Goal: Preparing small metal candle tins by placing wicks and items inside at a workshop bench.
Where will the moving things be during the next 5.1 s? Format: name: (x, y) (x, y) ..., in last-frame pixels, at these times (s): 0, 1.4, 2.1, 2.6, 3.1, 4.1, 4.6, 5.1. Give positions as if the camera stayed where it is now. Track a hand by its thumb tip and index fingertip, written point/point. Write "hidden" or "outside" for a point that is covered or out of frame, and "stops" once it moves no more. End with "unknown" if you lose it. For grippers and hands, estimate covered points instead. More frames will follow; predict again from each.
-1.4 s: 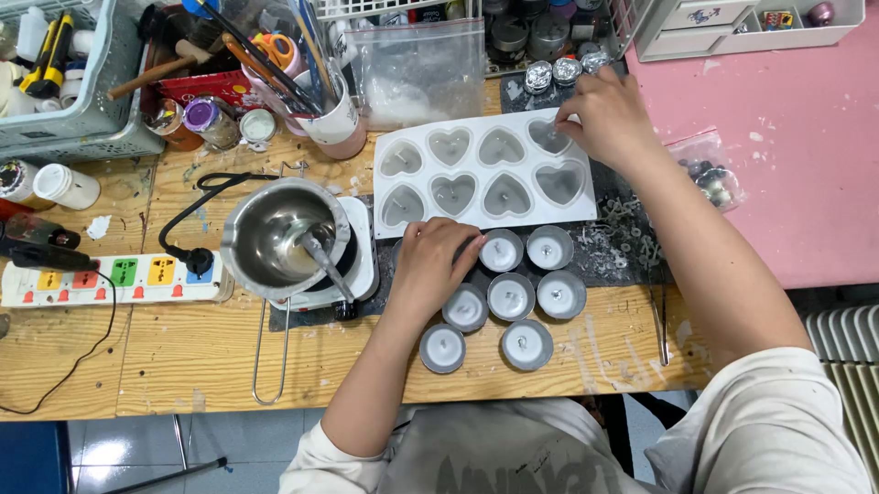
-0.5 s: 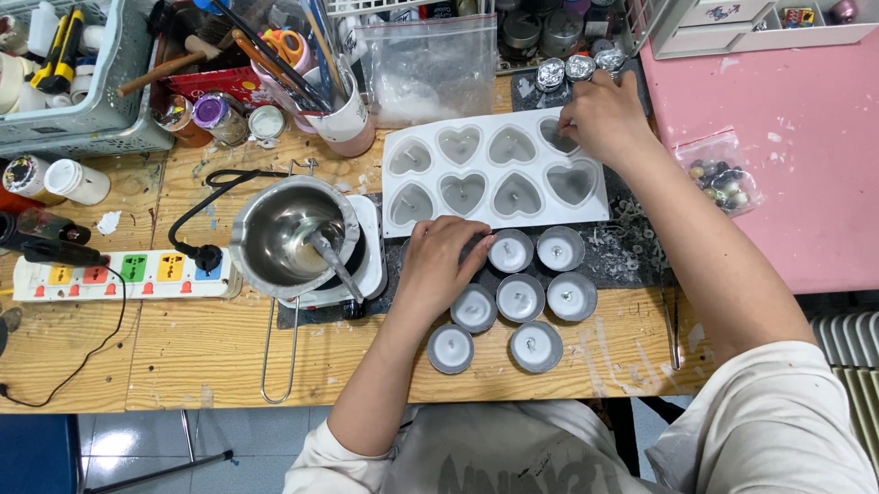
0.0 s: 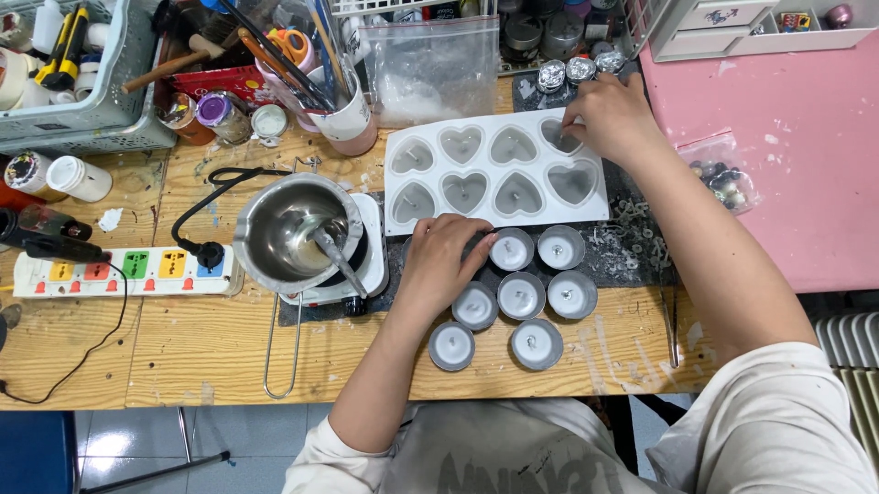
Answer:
short wick with metal base: hidden hidden hidden hidden (640, 211) (602, 265) (551, 263) (613, 249)
left hand: (494, 241)/(487, 228) (614, 217)/(615, 215) (614, 210)/(616, 203) (610, 213)/(621, 201) (637, 204)/(638, 198) (595, 276)/(601, 260) (552, 276)/(539, 266) (608, 266)/(609, 250)
right hand: (571, 136)/(572, 128) (634, 227)/(640, 215) (636, 232)/(644, 218) (633, 227)/(641, 212) (649, 215)/(652, 203) (618, 270)/(616, 257) (631, 264)/(636, 250) (624, 257)/(631, 238)

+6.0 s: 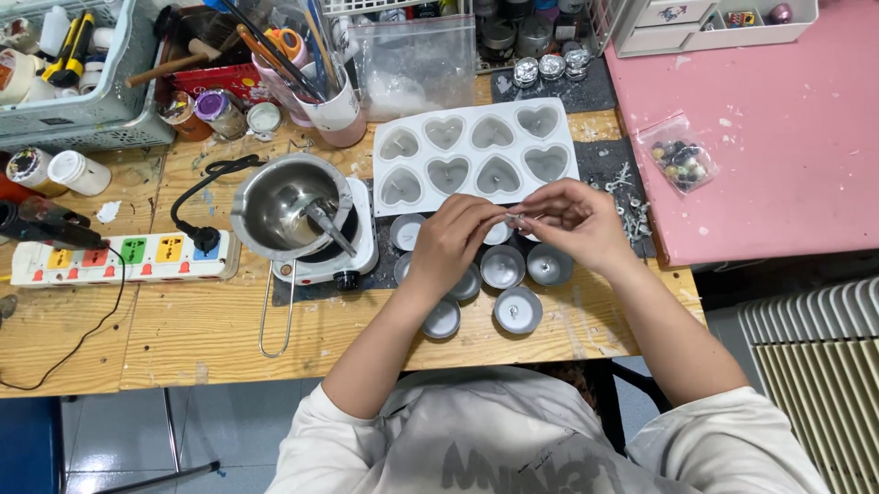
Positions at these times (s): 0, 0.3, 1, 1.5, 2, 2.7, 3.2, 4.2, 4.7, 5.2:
left hand: (496, 222)/(500, 209) (500, 225)/(497, 211) (499, 231)/(500, 218) (502, 232)/(500, 222) (506, 236)/(505, 224) (507, 241)/(503, 233) (506, 243)/(499, 239) (509, 234)/(513, 208) (509, 234)/(509, 226) (511, 241)/(508, 226)
right hand: (531, 225)/(531, 203) (528, 229)/(530, 210) (529, 231)/(529, 210) (530, 232)/(526, 211) (528, 238)/(520, 221) (526, 240)/(517, 232) (522, 243)/(515, 235) (538, 228)/(541, 213) (526, 236)/(525, 215) (527, 232)/(525, 225)

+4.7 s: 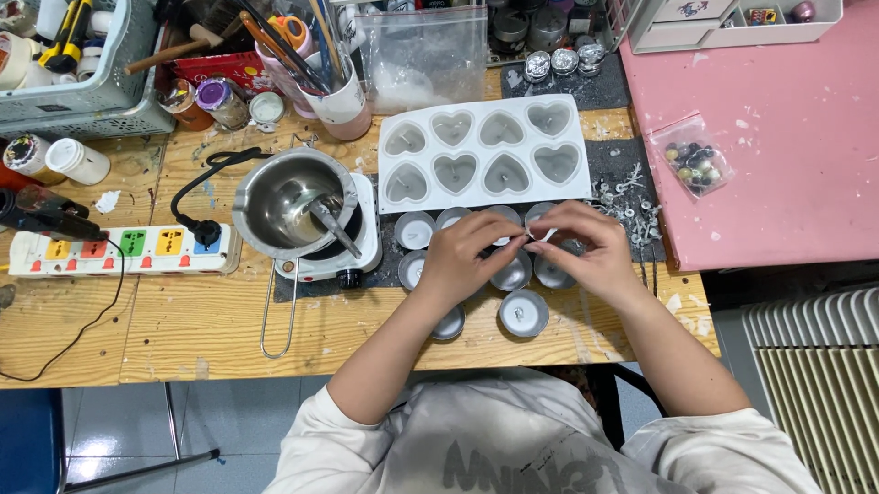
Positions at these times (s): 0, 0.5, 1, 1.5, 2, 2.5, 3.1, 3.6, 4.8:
short wick with metal base: (529, 235) (526, 239) (557, 159) stops
small zip bag of beads: (691, 158) (691, 158) (691, 158) (691, 158) (691, 158) (691, 158) (691, 158) (687, 155) (515, 225)
left hand: (520, 242)/(520, 234) (522, 249)/(518, 234) (494, 224)/(488, 201) (500, 228)/(490, 205) (500, 228)/(492, 205) (501, 228)/(493, 203) (498, 223)/(498, 203) (500, 222)/(500, 207) (487, 222)/(467, 209)
right hand: (537, 244)/(536, 223) (538, 239)/(536, 233) (566, 161)/(572, 151) (560, 166)/(559, 159) (558, 167)/(556, 158) (558, 162)/(566, 153) (682, 132)/(688, 126) (668, 179)/(715, 154) (533, 241)/(531, 226)

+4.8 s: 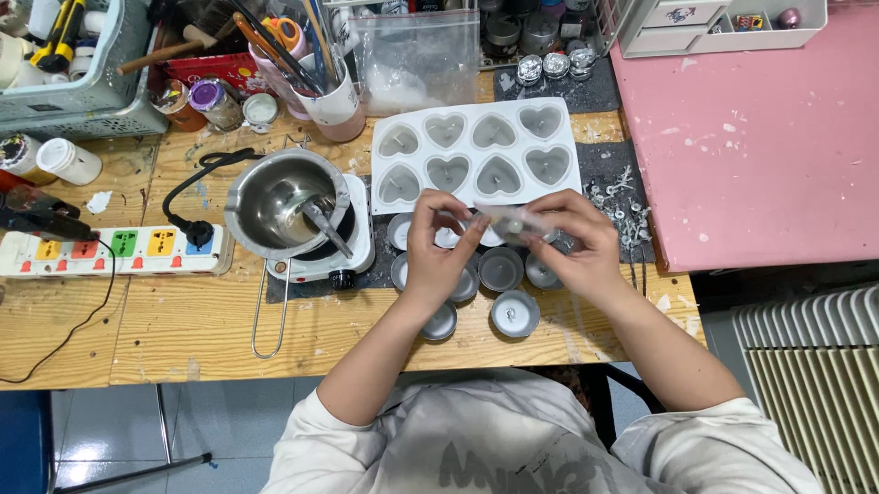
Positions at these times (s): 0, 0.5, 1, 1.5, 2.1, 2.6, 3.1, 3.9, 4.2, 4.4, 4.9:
small zip bag of beads: (511, 224) (516, 217) (524, 254) (521, 251) (518, 209) (516, 211) (502, 213) (465, 175) stops
left hand: (483, 221)/(463, 208) (488, 232)/(497, 239) (519, 264)/(513, 257) (508, 255)/(502, 263) (493, 225)/(482, 180) (489, 215)/(487, 194) (498, 219)/(485, 192) (453, 183)/(446, 170) stops
right hand: (529, 240)/(527, 225) (536, 234)/(512, 223) (505, 278)/(522, 265) (537, 248)/(540, 259) (555, 207)/(576, 199) (543, 218)/(535, 193) (533, 220)/(528, 196) (525, 256)/(518, 242) (515, 269)/(509, 256) (516, 268)/(510, 254) (517, 269)/(531, 268)

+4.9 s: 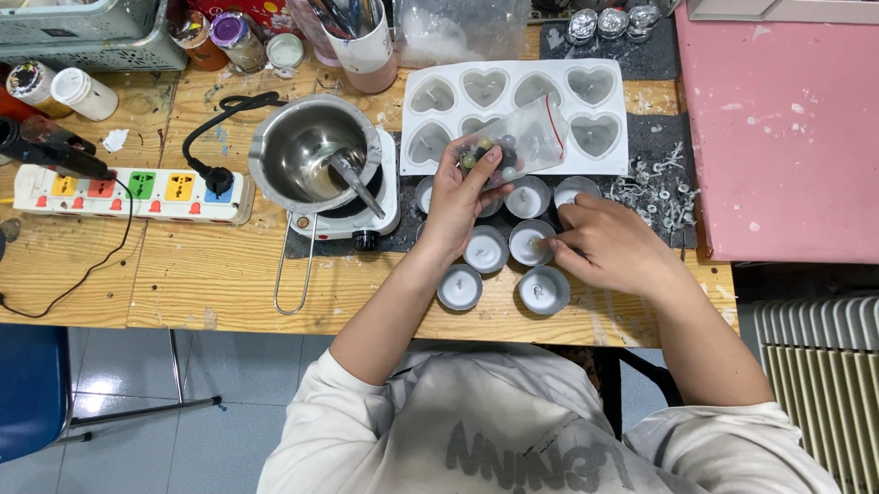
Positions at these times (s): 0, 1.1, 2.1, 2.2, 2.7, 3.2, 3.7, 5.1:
small zip bag of beads: (511, 144) (541, 192) (442, 243) (442, 247) (433, 251) (430, 253) (429, 253) (461, 255)
gray-purple bead: hidden hidden (511, 247) (497, 246) (493, 249) (492, 247) (492, 249) hidden
left hand: (493, 153)/(484, 139) (535, 193)/(526, 169) (420, 242)/(418, 226) (417, 249)/(415, 231) (412, 252)/(410, 236) (409, 253)/(407, 236) (409, 254)/(409, 237) (450, 259)/(439, 232)
right hand: (553, 252)/(566, 252) (569, 210)/(557, 187) (518, 259)/(512, 243) (506, 264)/(494, 246) (514, 272)/(506, 257) (513, 269)/(504, 257) (512, 263)/(502, 256) (490, 271)/(480, 250)

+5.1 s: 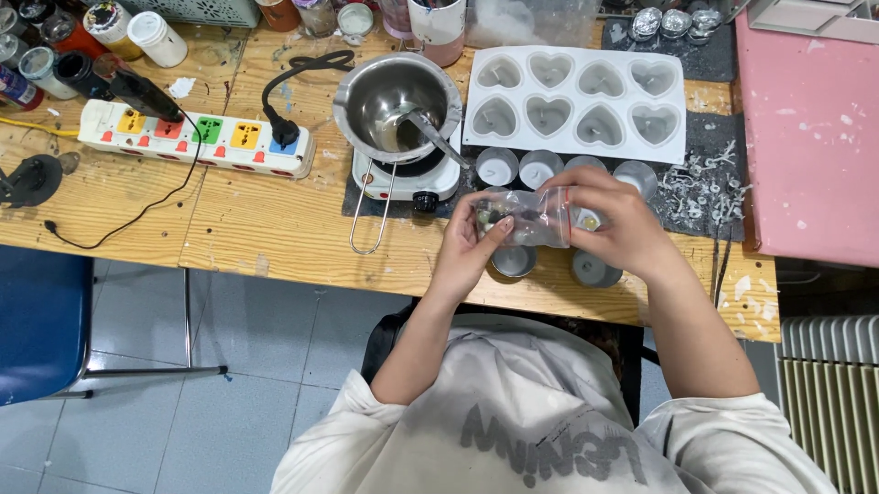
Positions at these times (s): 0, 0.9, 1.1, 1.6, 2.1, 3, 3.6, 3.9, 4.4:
small zip bag of beads: (523, 217) (490, 214) (488, 217) (475, 226) (478, 225) (483, 224) (483, 223) (484, 224) (552, 215)
black bead: hidden (697, 152) (688, 160) (616, 161) (601, 166) stops
left hand: (508, 223)/(499, 197) (473, 217)/(474, 195) (467, 220)/(477, 203) (454, 216)/(469, 205) (457, 217)/(471, 209) (463, 216)/(475, 205) (463, 217)/(476, 204) (464, 217)/(475, 205) (521, 201)/(524, 188)
right hand: (554, 231)/(549, 209) (715, 161)/(720, 145) (695, 167)/(699, 153) (629, 166)/(631, 155) (606, 172)/(608, 164) (617, 179)/(606, 168) (620, 181)/(611, 167) (621, 181)/(609, 166) (618, 217)/(611, 201)

